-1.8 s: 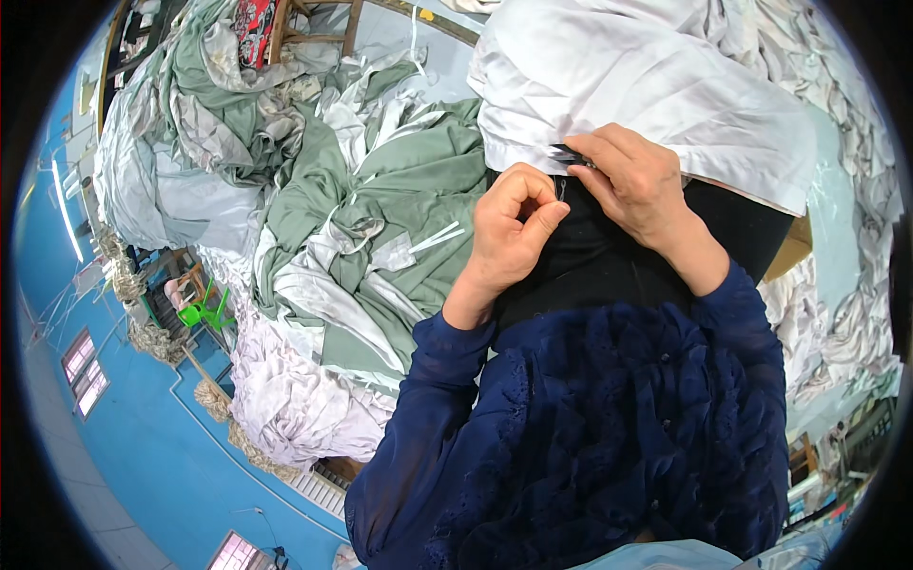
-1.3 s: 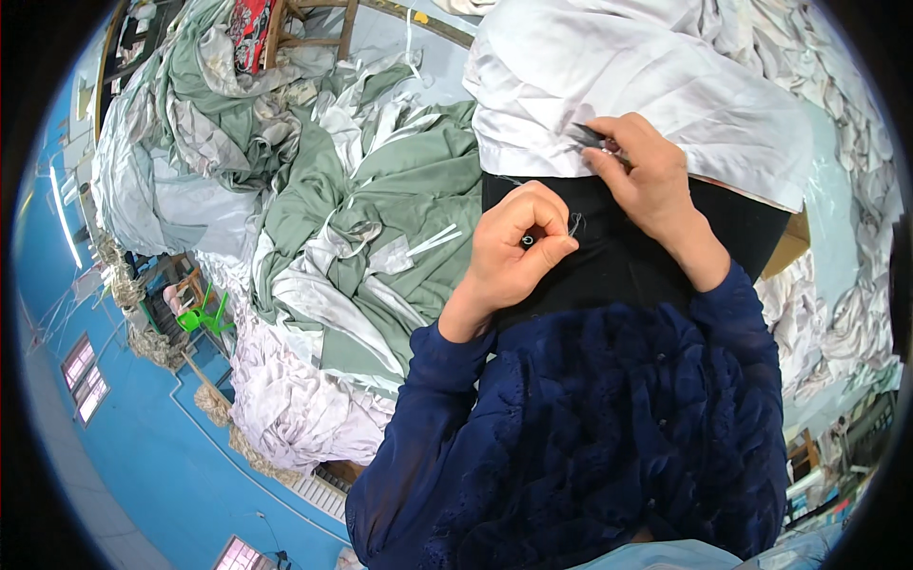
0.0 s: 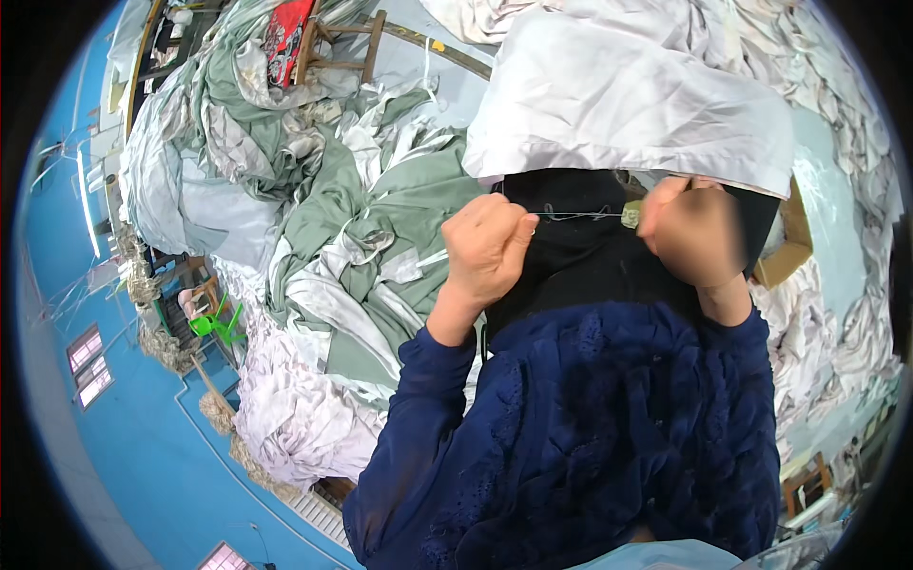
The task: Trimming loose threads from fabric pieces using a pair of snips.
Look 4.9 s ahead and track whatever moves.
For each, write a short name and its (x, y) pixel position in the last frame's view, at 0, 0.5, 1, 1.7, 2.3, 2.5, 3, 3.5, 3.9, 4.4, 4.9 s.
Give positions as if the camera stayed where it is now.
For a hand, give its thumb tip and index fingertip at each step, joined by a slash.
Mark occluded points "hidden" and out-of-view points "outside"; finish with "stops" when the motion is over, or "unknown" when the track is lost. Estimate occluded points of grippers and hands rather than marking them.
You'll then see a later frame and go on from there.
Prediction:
black thread snips: hidden (559, 182) (509, 214) (587, 254) (634, 159) (581, 167) (621, 107) (592, 141) (576, 125) (581, 121) (594, 119)
pale fabric piece with pink patterned side: (631, 111) (631, 111) (631, 111) (631, 111) (622, 93) (633, 93) stops
loose white thread: (573, 215) (493, 219) (498, 233) (545, 263) (550, 183) (550, 181) hidden hidden hidden hidden hidden
left hand: (530, 212)/(520, 225) (448, 231)/(445, 247) (483, 233)/(475, 247) (533, 255)/(530, 253) (541, 156)/(538, 157) (539, 143)/(536, 149) (544, 107)/(545, 113) (546, 102)/(551, 111) (543, 105)/(549, 112) (556, 119)/(555, 124) (551, 121)/(549, 126)
right hand: (652, 208)/(650, 229) (530, 196)/(517, 186) (510, 224)/(517, 210) (555, 276)/(573, 270) (585, 182)/(592, 148) (564, 178)/(579, 157) (603, 122)/(613, 106) (576, 144)/(573, 132) (584, 127)/(572, 139) (587, 119)/(571, 132) (597, 120)/(583, 127)

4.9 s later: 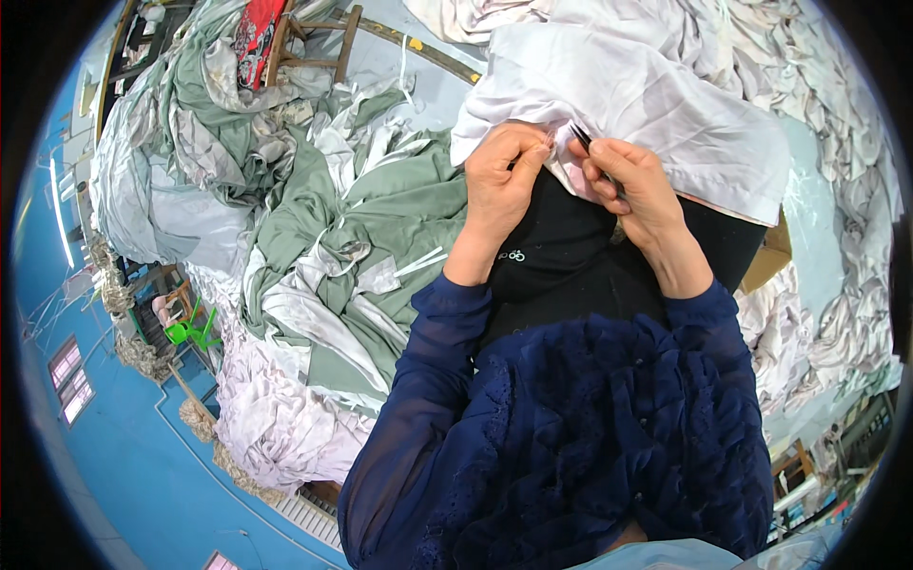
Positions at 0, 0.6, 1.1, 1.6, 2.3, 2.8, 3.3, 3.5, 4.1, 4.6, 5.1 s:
black thread snips: (588, 145) (665, 205) (856, 304) (791, 227) (643, 132) (646, 136) (648, 141) (695, 164) (816, 253) (693, 179) (675, 160)
pale fabric piece with pink patterned side: (622, 107) (646, 120) (646, 120) (646, 120) (634, 111) (630, 109) (625, 110) (629, 111) (640, 116) (646, 115) (647, 113)
left hand: (543, 147)/(541, 151) (622, 200)/(634, 200) (585, 216)/(593, 172) (554, 172)/(559, 138) (511, 167)/(513, 160) (506, 178)/(503, 176) (504, 185)/(499, 184) (501, 184)/(497, 184) (625, 215)/(626, 195) (632, 145)/(632, 150) (642, 152)/(640, 153)
right hand: (591, 147)/(575, 152) (634, 209)/(629, 188) (841, 278)/(839, 282) (804, 260)/(813, 237) (648, 151)/(658, 148) (715, 179)/(721, 161) (645, 155)/(652, 152) (736, 188)/(738, 193) (801, 232)/(799, 233) (687, 183)/(695, 167) (669, 168)/(678, 167)

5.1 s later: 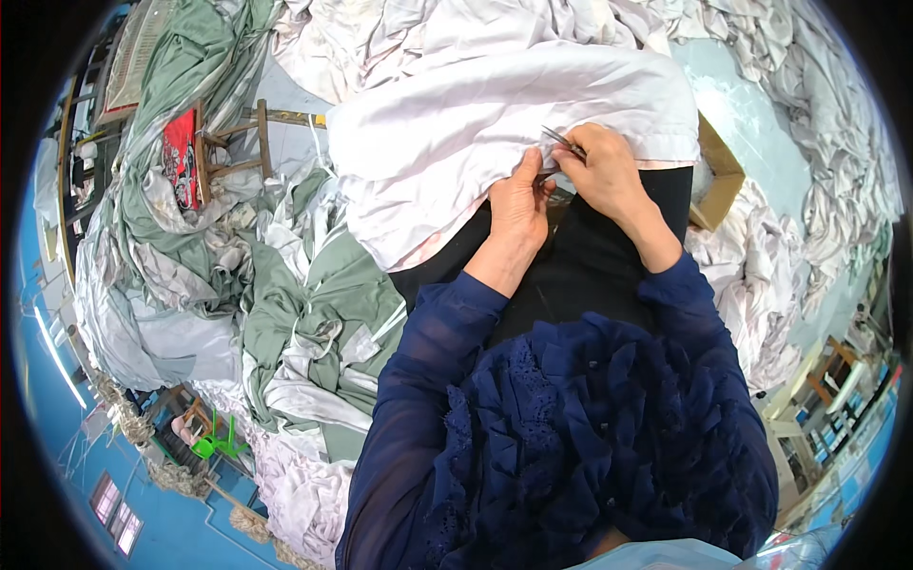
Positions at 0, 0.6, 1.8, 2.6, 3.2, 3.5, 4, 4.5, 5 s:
black thread snips: (565, 142) (575, 190) (552, 190) (549, 191) (546, 192) (542, 182) (564, 187) (627, 199) (810, 198)
pale fabric piece with pink patterned side: (511, 114) (511, 121) (509, 129) (510, 126) (509, 129) (507, 118) (578, 111) stops
left hand: (532, 149)/(532, 151) (551, 174)/(559, 174) (539, 192)/(543, 203) (539, 191)/(545, 202) (538, 195)/(545, 206) (536, 188)/(543, 200) (525, 196)/(525, 207) (586, 213)/(581, 224) (591, 242)/(597, 201)
right hand: (562, 153)/(571, 149) (574, 194)/(578, 189) (562, 188)/(558, 209) unknown

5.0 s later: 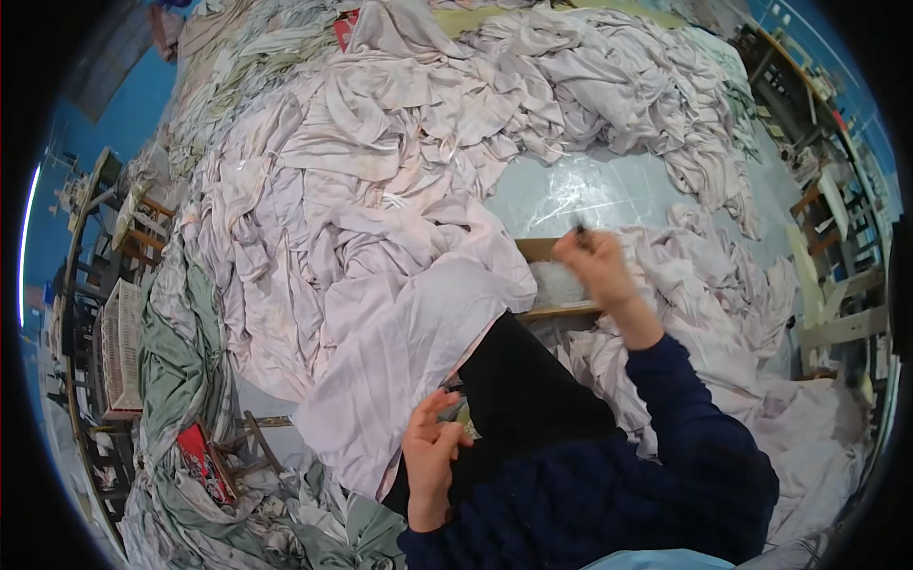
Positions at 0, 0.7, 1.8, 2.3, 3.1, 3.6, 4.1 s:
black thread snips: (582, 237) (519, 330) (504, 295) (507, 291) (582, 159) (514, 203) (508, 218)
pale fabric piece with pink patterned side: (404, 356) (395, 365) (407, 376) (407, 375) (400, 353) (431, 362) (428, 366)
left hand: (454, 421)/(444, 396) (393, 472)/(373, 460) (418, 441)/(404, 441) (472, 433)/(478, 441) (321, 485)/(308, 471) (336, 443)/(345, 445) (331, 428)/(339, 431)
right hand: (558, 249)/(558, 255) (504, 325)/(486, 305) (499, 295)/(486, 288) (499, 293)/(487, 287) (558, 179)/(542, 174) (496, 219)/(512, 222) (489, 232)/(514, 231)

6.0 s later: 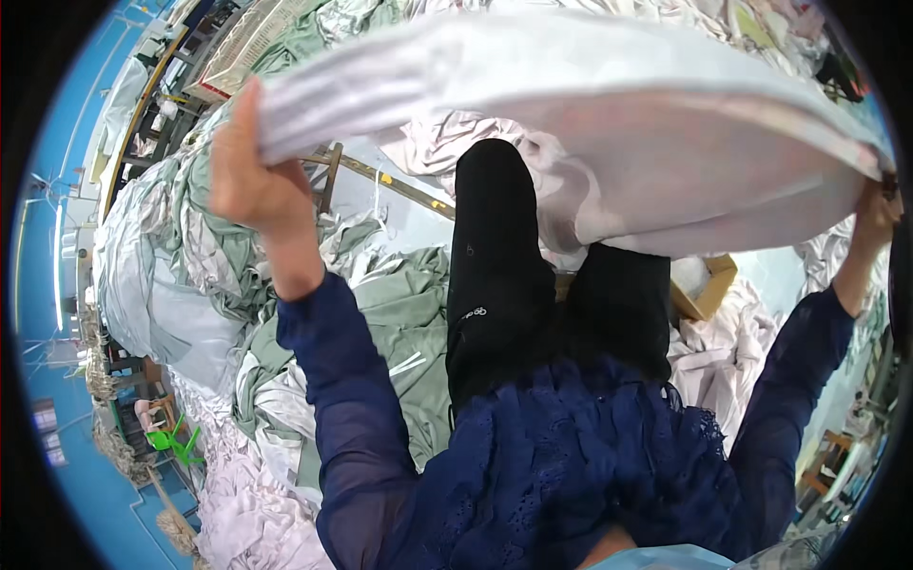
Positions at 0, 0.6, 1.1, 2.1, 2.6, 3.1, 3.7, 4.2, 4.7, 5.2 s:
black thread snips: hidden (760, 233) (769, 237) (752, 189) (549, 230) (531, 237) (559, 224) (536, 232) (538, 233) (542, 238)
pale fabric piece with pink patterned side: (613, 107) (575, 210) (571, 218) (545, 193) stops
left hand: (295, 108)/(273, 80) (428, 249)/(443, 221) (425, 254)/(439, 225) (464, 236)/(454, 233) (518, 228)/(516, 234) (513, 234)/(520, 235) (514, 232)/(518, 238) (516, 231)/(522, 236) (516, 233)/(522, 238) (516, 238)/(511, 237)
right hand: (862, 177)/(868, 158) (752, 238)/(750, 225) (761, 241)/(759, 226) (734, 199)/(736, 198) (538, 236)/(536, 220) (532, 238)/(527, 222) (546, 227)/(550, 217) (538, 238)/(537, 220) (539, 238)/(537, 222) (544, 244)/(542, 227)

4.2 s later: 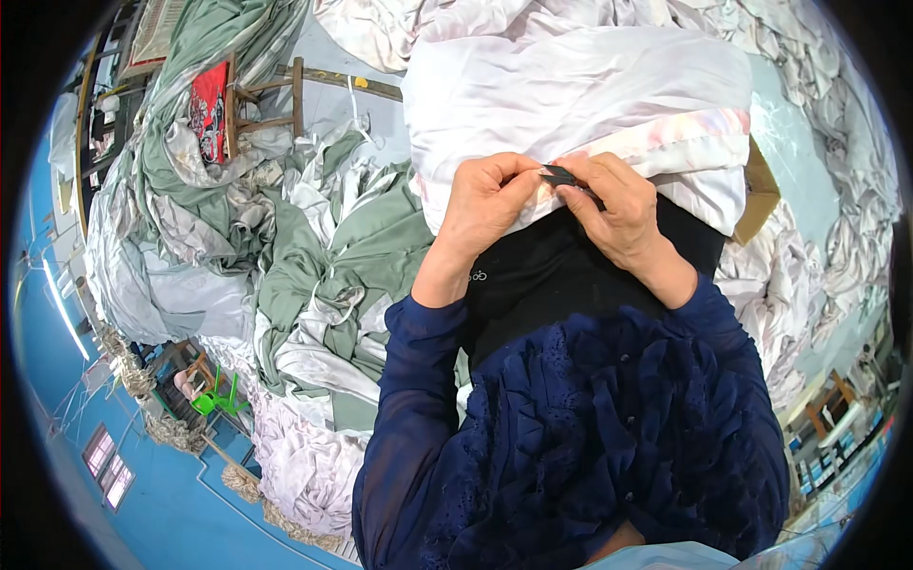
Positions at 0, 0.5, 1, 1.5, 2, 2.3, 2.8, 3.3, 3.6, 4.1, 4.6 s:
black thread snips: (566, 178) (569, 180) (575, 188) (575, 196) (577, 198) (598, 180) (606, 175) (573, 191) stops
left hand: (538, 175)/(546, 180) (538, 176)/(546, 181) (538, 183)/(531, 183) (543, 199)/(544, 197) (545, 201)/(546, 201) (545, 198)/(543, 202) (524, 180)/(522, 176) (540, 180)/(543, 190) stops
right hand: (570, 185)/(568, 164) (570, 184)/(568, 165) (578, 195)/(576, 173) (585, 207)/(584, 184) (586, 208)/(587, 193) (603, 189)/(604, 172) (600, 186)/(601, 164) (572, 202)/(572, 176) (570, 201)/(570, 175) stops

